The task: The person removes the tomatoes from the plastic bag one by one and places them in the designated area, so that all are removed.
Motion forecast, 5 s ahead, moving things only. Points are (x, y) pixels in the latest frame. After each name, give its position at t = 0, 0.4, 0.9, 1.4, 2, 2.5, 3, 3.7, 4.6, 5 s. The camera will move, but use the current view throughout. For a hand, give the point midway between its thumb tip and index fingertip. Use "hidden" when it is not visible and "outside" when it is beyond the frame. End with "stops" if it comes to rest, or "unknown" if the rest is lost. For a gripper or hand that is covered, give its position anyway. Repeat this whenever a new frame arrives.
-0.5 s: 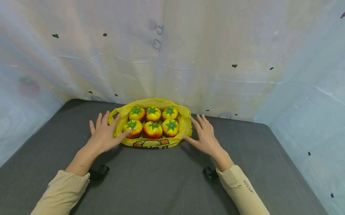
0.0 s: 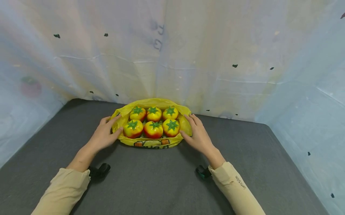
yellow-red tomato: (171, 128) (171, 128) (171, 128) (171, 127) (171, 127) (173, 124) (181, 119) (192, 118) (202, 118) (204, 120)
right hand: (180, 124) (175, 123) (170, 124) (169, 126) (169, 126) (171, 124) (179, 119) (190, 117) (200, 118) (202, 118)

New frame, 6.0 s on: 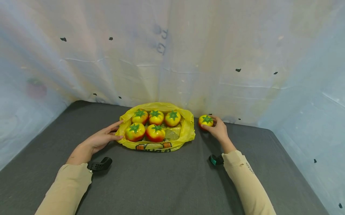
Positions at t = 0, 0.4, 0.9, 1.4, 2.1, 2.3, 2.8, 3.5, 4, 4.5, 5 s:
yellow-red tomato: (173, 118) (173, 118) (173, 118) (173, 118) (173, 118) (173, 118) (173, 119) (173, 119) (175, 120) (183, 122) (189, 123)
right hand: (205, 121) (207, 120) (206, 115) (194, 111) (176, 113) (173, 114) (171, 115) (169, 117) (172, 118) (181, 120) (187, 121)

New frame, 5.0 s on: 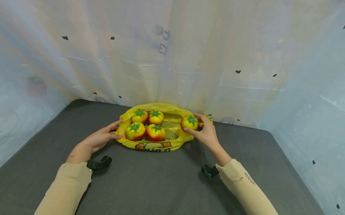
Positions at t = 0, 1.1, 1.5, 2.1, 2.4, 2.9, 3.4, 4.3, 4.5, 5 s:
yellow-red tomato: (189, 123) (204, 128) (211, 132) (220, 134) (223, 134) (226, 131) (225, 128) stops
right hand: (187, 121) (202, 126) (209, 130) (218, 132) (222, 131) (225, 129) (224, 126) (223, 121) (218, 119) (203, 117)

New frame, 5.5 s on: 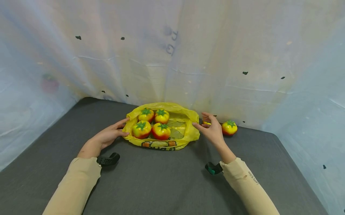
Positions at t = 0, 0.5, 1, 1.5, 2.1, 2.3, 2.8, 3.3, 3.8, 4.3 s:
yellow-red tomato: (161, 131) (161, 131) (161, 131) (161, 131) (161, 131) (162, 131) (169, 129) (179, 128) (188, 127) (202, 127)
right hand: (195, 118) (182, 120) (170, 122) (161, 126) (158, 129) (159, 130) (167, 128) (177, 126) (186, 125) (200, 126)

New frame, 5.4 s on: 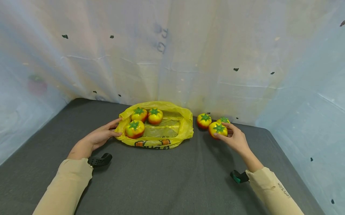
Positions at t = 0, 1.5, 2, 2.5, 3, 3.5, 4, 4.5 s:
yellow-red tomato: (218, 130) (239, 134) (241, 133) (241, 129) (240, 127) stops
right hand: (217, 128) (238, 132) (242, 132) (243, 128) (242, 126) (242, 126) (234, 118) (222, 116)

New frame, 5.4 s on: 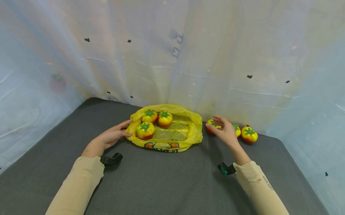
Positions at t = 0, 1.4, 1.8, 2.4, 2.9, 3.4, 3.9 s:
right hand: (208, 120) (178, 119) (171, 117) (163, 116) (161, 116) (162, 119) (165, 123)

